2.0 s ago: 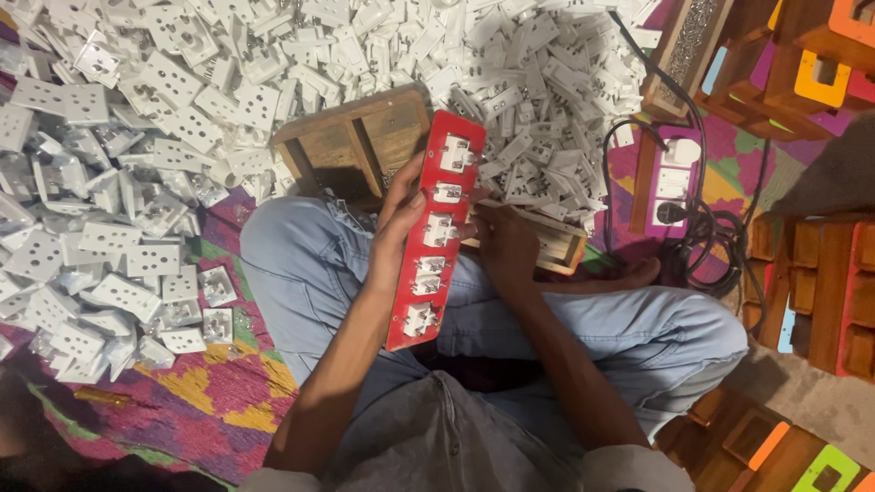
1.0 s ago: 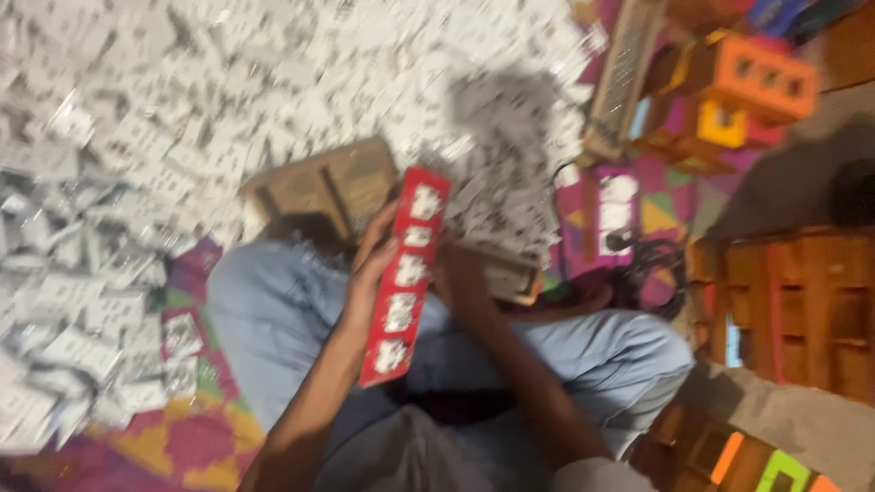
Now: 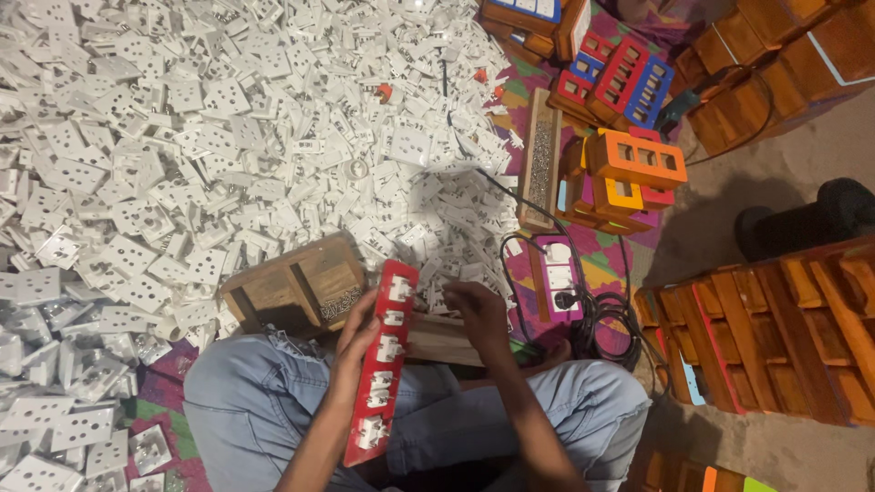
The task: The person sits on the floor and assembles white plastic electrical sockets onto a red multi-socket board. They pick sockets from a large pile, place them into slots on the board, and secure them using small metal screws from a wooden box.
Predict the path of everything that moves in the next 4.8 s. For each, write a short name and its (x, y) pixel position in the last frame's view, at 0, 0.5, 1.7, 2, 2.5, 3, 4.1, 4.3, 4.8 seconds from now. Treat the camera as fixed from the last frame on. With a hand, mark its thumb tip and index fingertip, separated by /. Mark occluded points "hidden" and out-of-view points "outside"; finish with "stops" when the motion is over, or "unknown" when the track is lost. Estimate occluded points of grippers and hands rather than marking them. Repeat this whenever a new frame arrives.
red multi-socket board with white sockets: (381, 361) (395, 366) (410, 369) (410, 372) (410, 375) stops
left hand: (373, 321)/(378, 291) (393, 330)/(398, 297) (413, 339)/(419, 305) (415, 342)/(419, 306) (421, 348)/(418, 309) (419, 343)/(419, 305) (419, 343)/(425, 305) stops
right hand: (450, 297)/(447, 287) (472, 293)/(474, 286) (450, 313)/(452, 302) (437, 317)/(439, 300) (431, 319)/(431, 307) (437, 317)/(436, 300) (440, 313)/(444, 304) stops

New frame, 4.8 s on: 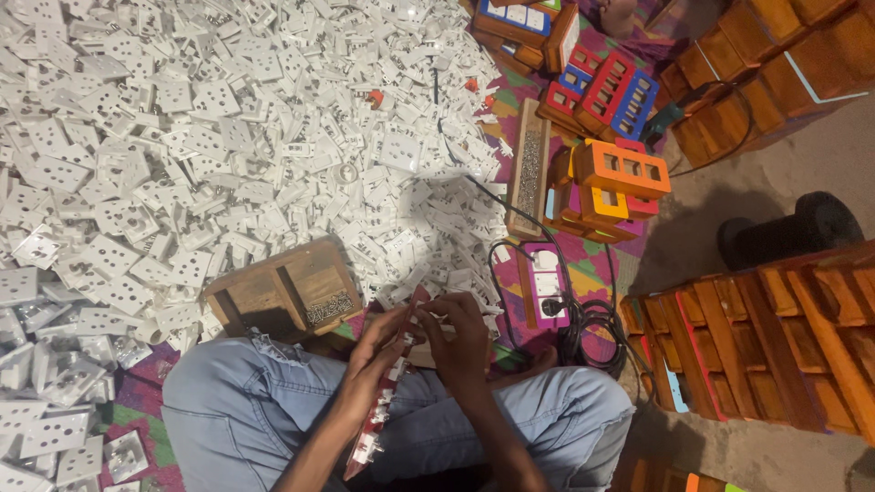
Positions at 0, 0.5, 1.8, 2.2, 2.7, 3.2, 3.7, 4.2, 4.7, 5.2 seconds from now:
red multi-socket board with white sockets: (387, 384) (386, 382) (388, 383) (390, 383) (396, 400) (392, 385) stops
left hand: (400, 345)/(408, 309) (397, 344)/(405, 309) (401, 344)/(407, 310) (401, 348)/(409, 311) (412, 356)/(421, 321) (392, 340)/(407, 311) stops
right hand: (420, 313)/(425, 307) (419, 314)/(422, 308) (425, 315)/(426, 310) (426, 311)/(440, 292) (439, 306)/(433, 296) (421, 316)/(425, 305) stops

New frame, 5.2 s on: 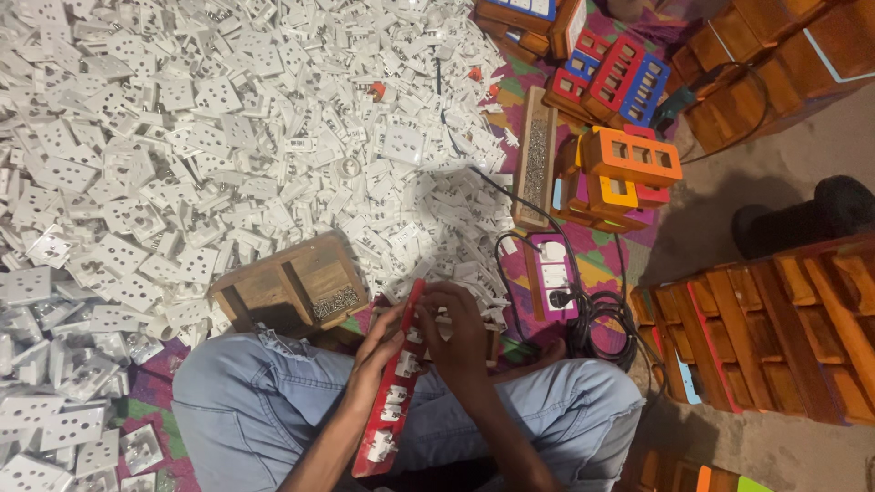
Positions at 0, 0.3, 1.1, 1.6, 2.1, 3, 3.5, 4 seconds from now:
left hand: (396, 335)/(405, 306) (397, 336)/(406, 305) (402, 339)/(409, 305) (401, 340)/(408, 305) (398, 337)/(407, 302) (401, 344)/(408, 308) (405, 350)/(413, 309) (405, 351)/(414, 309)
right hand: (420, 309)/(427, 302) (422, 310)/(429, 302) (424, 311)/(428, 303) (432, 310)/(431, 302) (444, 306)/(444, 297) (434, 314)/(433, 307) stops

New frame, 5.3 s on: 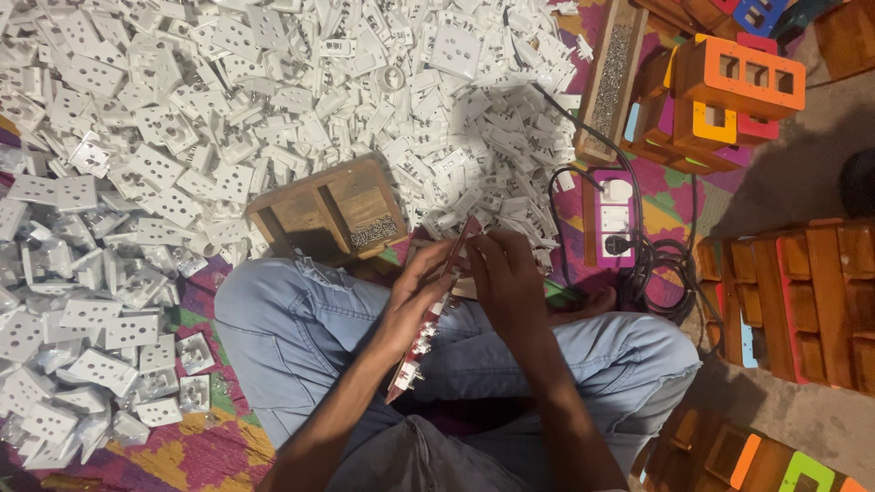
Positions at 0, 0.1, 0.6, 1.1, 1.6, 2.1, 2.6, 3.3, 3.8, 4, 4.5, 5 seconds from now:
red multi-socket board with white sockets: (433, 309) (434, 309) (432, 310) (432, 310) (432, 310) (433, 309) (437, 330) (433, 312) stops
right hand: (472, 252)/(477, 241) (473, 253)/(478, 240) (472, 252)/(475, 239) (471, 249)/(477, 240) (470, 250)/(477, 244) (469, 250)/(476, 242) (485, 242)/(492, 218) (470, 249)/(472, 240) stops

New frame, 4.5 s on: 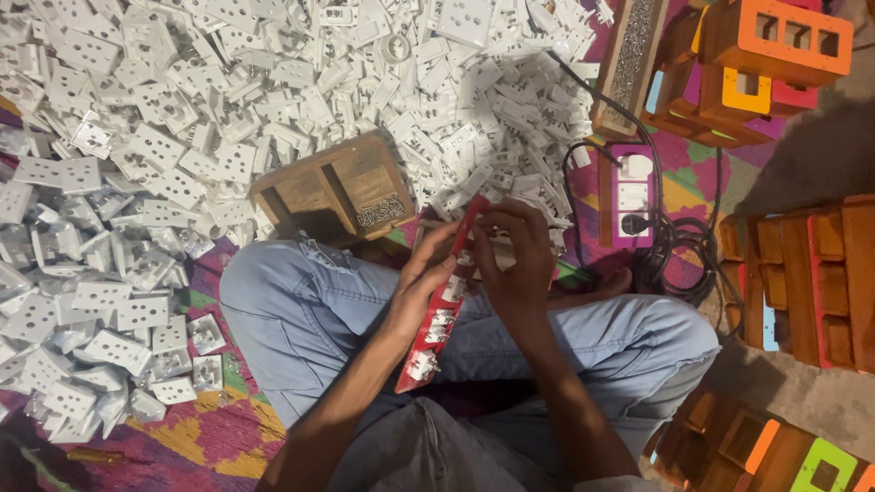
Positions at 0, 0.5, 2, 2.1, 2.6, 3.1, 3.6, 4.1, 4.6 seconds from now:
red multi-socket board with white sockets: (444, 295) (446, 294) (445, 297) (446, 298) (445, 298) (448, 298) (466, 299) (482, 293) (471, 301)
left hand: (450, 262)/(460, 224) (451, 263)/(461, 223) (454, 261)/(463, 221) (455, 261)/(462, 222) (458, 264)/(468, 220) (463, 265)/(472, 222) (466, 232)/(468, 204) (480, 247)/(493, 241) (468, 254)/(482, 243)
right hand: (479, 232)/(486, 220) (479, 230)/(486, 220) (484, 231)/(489, 223) (484, 230)/(494, 221) (489, 229)/(501, 214) (492, 231)/(497, 225) (401, 204)/(400, 199) (333, 228)/(338, 223) (324, 238)/(319, 227)

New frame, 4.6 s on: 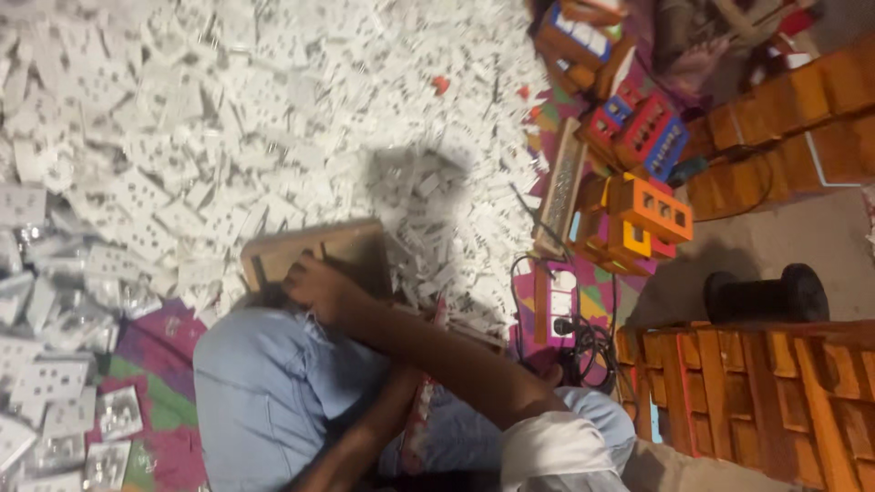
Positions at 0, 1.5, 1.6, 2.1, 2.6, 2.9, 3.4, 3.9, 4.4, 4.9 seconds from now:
left hand: (429, 342)/(439, 332) (415, 340)/(431, 324) (414, 337)/(428, 317) (414, 338)/(429, 315) (407, 340)/(422, 327) (414, 338)/(430, 333) (420, 328)/(433, 327) (434, 345)/(441, 315) (438, 351)/(442, 317) (442, 353)/(446, 320)
right hand: (295, 312)/(292, 301) (305, 300)/(308, 295) (307, 300)/(309, 295) (299, 298)/(274, 280) (298, 298)/(281, 285) (294, 298)/(267, 283) (400, 273)/(395, 257) (476, 327)/(477, 319) (461, 330)/(462, 319) (465, 331)/(468, 319)

